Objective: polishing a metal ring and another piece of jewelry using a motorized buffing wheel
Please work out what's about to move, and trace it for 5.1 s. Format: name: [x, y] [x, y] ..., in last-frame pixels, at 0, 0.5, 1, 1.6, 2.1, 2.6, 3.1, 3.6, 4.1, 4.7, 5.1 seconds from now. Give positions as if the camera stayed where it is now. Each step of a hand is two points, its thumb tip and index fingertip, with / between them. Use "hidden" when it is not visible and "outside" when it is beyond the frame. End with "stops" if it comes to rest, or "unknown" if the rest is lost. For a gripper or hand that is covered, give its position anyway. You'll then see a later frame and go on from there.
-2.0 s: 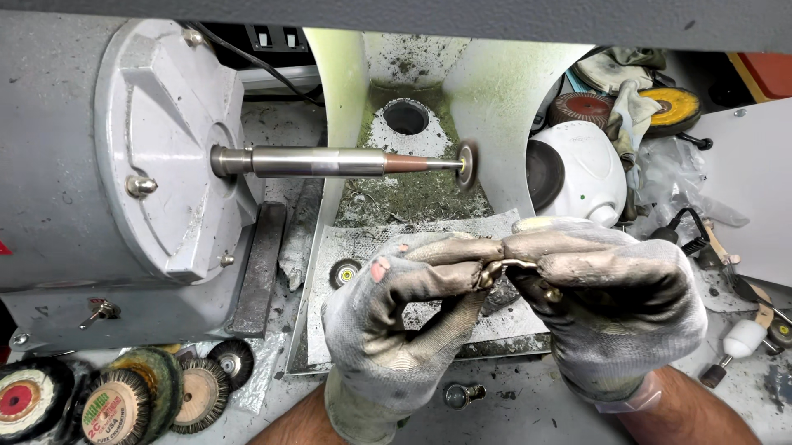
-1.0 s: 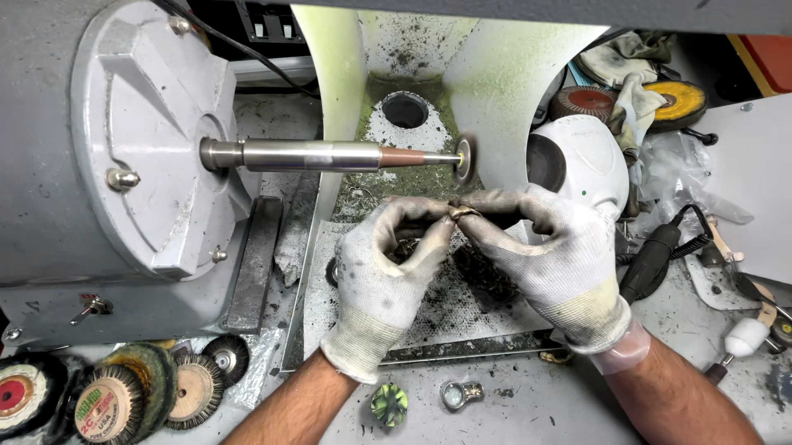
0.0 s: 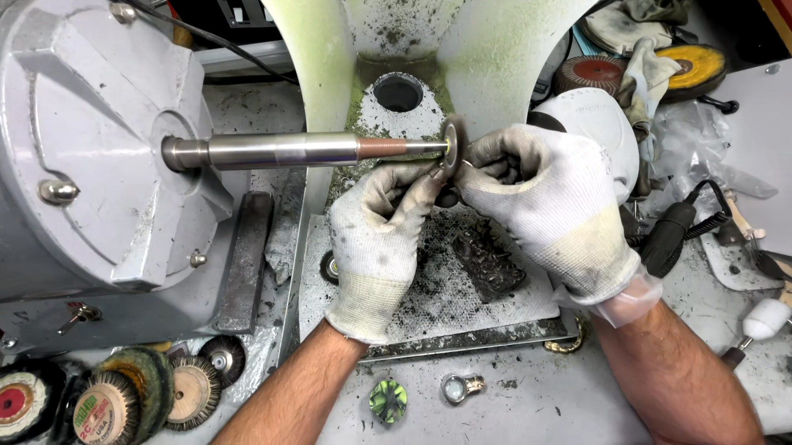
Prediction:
curved gold tooth-shaped jewelry piece (dental grill): [458, 164] [457, 171] [455, 169] [455, 167] [463, 162] [458, 164] [472, 188] [460, 203] [452, 190] [464, 172] [463, 168]
left hand: [437, 173]/[440, 172] [435, 187]/[440, 183] [434, 184]/[436, 182] [436, 178]/[438, 178] [445, 176]/[448, 173] [440, 177]/[442, 173] [452, 213]/[453, 192] [438, 222]/[441, 193] [430, 202]/[425, 186] [438, 184]/[428, 167] [436, 181]/[428, 165]
right hand: [464, 170]/[470, 175] [459, 181]/[468, 184] [458, 178]/[470, 182] [458, 172]/[467, 178] [461, 169]/[470, 174] [463, 167]/[473, 177] [474, 195]/[479, 187] [466, 210]/[475, 194] [463, 204]/[462, 184] [484, 175]/[472, 174] [485, 170]/[464, 165]

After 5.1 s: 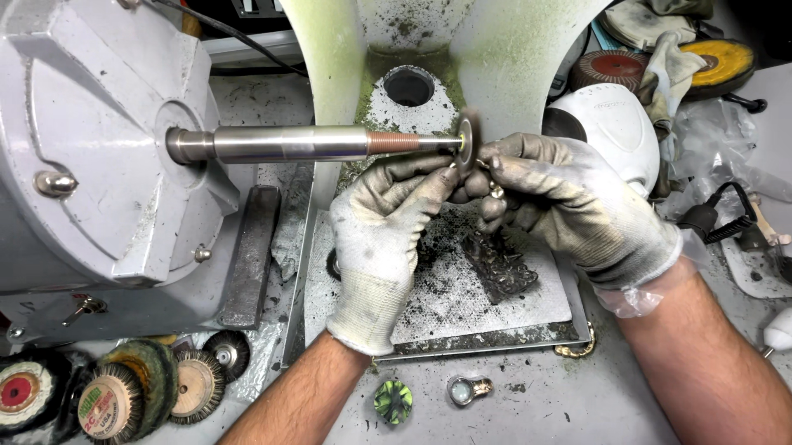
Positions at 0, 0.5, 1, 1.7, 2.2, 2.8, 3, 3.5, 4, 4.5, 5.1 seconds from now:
curved gold tooth-shaped jewelry piece (dental grill): [476, 164] [470, 163] [475, 164] [478, 166] [488, 213] [469, 191] [469, 189] [467, 164] [459, 163] [450, 163] [468, 160]
left hand: [448, 177]/[440, 161] [445, 177]/[437, 158] [452, 180]/[444, 162] [454, 183]/[445, 165] [462, 238]/[456, 204] [447, 210]/[431, 194] [455, 214]/[436, 168] [450, 190]/[442, 164] [442, 191]/[440, 163] [436, 187]/[434, 163] [449, 182]/[449, 160]
right hand: [500, 167]/[478, 161] [493, 167]/[484, 161] [495, 165]/[486, 163] [495, 168]/[491, 162] [512, 205]/[494, 198] [482, 209]/[504, 179] [482, 206]/[504, 179] [493, 174]/[496, 160] [491, 172]/[491, 156] [486, 175]/[490, 163] [494, 167]/[494, 157]

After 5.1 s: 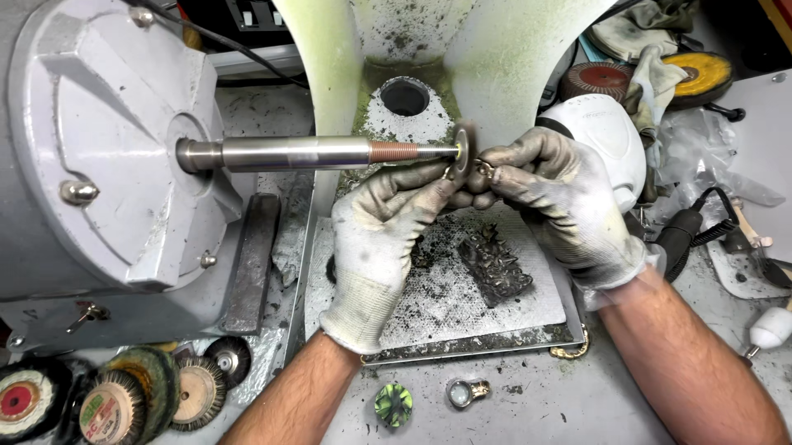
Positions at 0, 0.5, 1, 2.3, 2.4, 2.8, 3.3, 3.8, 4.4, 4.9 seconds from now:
curved gold tooth-shaped jewelry piece (dental grill): [469, 167] [464, 171] [452, 171] [465, 185] [469, 188] [459, 187] [453, 183] [451, 179] [447, 178] [443, 176]
left hand: [451, 188]/[451, 167] [450, 199]/[443, 178] [442, 202]/[428, 178] [463, 223]/[444, 200] [468, 231]/[447, 210] [451, 211]/[441, 178] [450, 202]/[449, 185] [449, 193]/[452, 174] [446, 200]/[445, 175] [444, 201]/[441, 181]
right hand: [493, 173]/[493, 164] [494, 178]/[500, 168] [485, 174]/[495, 167] [498, 185]/[498, 174] [496, 188]/[501, 179] [476, 201]/[481, 172] [474, 181]/[480, 165] [474, 175]/[486, 164] [470, 178]/[483, 168] [464, 179]/[481, 170]

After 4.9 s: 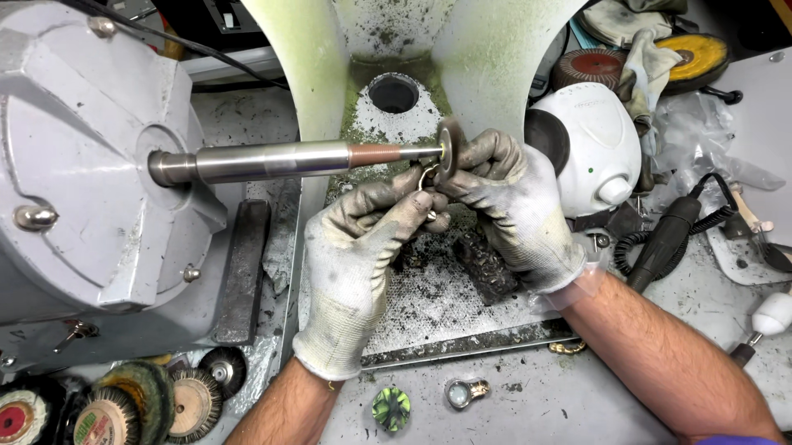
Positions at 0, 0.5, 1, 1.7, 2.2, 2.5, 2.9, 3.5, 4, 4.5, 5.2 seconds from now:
curved gold tooth-shaped jewelry piece (dental grill): [424, 174] [425, 176] [424, 176] [453, 194] [431, 184] [431, 172] [432, 168] [439, 180] [426, 169] [443, 194] [433, 184]
left hand: [425, 201]/[422, 180] [428, 201]/[427, 181] [425, 202]/[425, 180] [441, 227]/[423, 212] [422, 208]/[408, 205] [418, 191]/[415, 188] [418, 187]/[418, 182] [432, 189]/[422, 199] [414, 190]/[405, 193] [409, 214]/[421, 201] [421, 210]/[410, 180]
right hand: [448, 176]/[464, 165] [451, 177]/[465, 166] [446, 173]/[462, 166] [462, 195]/[462, 186] [442, 190]/[444, 184] [446, 178]/[444, 172] [453, 173]/[450, 167] [458, 172]/[461, 163] [438, 175]/[443, 168] [450, 213]/[450, 178] [451, 190]/[453, 175]

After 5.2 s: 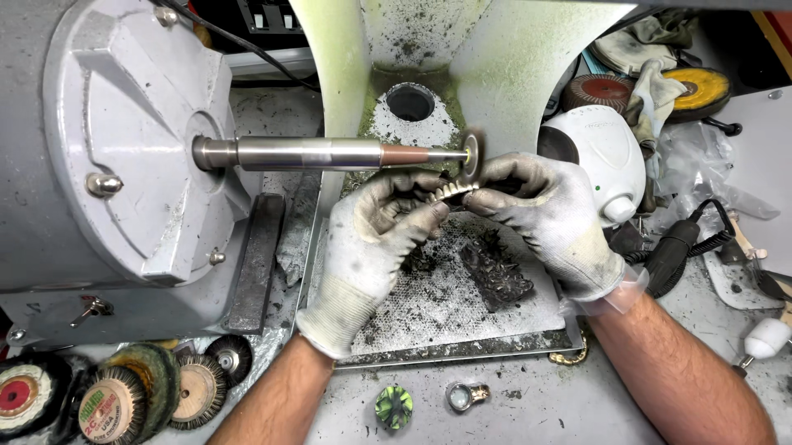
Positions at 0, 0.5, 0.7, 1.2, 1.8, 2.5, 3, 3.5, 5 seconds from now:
curved gold tooth-shaped jewelry piece (dental grill): [455, 189] [463, 177] [470, 177] [470, 194] [461, 191] [473, 180] [473, 177] [477, 195] [472, 190]
left hand: [444, 212]/[435, 183] [458, 182]/[458, 161] [463, 182]/[469, 163] [461, 208]/[451, 182] [447, 207]/[444, 185] [460, 194]/[462, 177] [461, 192]/[462, 173] [459, 216]/[457, 188] [460, 194]/[458, 185]
right hand: [471, 196]/[473, 182] [481, 184]/[482, 169] [485, 182]/[483, 163] [483, 212]/[480, 183] [474, 201]/[480, 181] [491, 187]/[489, 164] [491, 188]/[487, 163] [484, 204]/[486, 180] [471, 207]/[478, 184]

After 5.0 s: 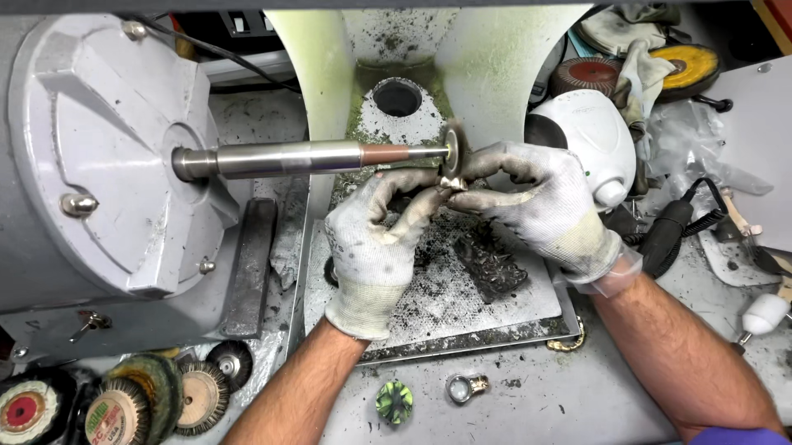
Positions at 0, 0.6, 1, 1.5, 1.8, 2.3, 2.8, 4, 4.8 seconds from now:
curved gold tooth-shaped jewelry piece (dental grill): [452, 183] [453, 180] [483, 223] [504, 359] [493, 384] [468, 366] [444, 258] [698, 365] hidden
left hand: [438, 188]/[437, 179] [444, 177]/[441, 167] [470, 228]/[469, 212] [463, 348]/[463, 333] [457, 389]/[454, 367] [453, 376]/[442, 364] [417, 263]/[416, 258] [473, 314]/[480, 305] outside
right hand: [453, 199]/[458, 177] [459, 185]/[461, 172] [487, 238]/[487, 205] [517, 370]/[545, 308] [507, 396]/[537, 319] [458, 372]/[471, 327] [442, 276]/[451, 239] [703, 368]/[711, 346] outside/[357, 435]

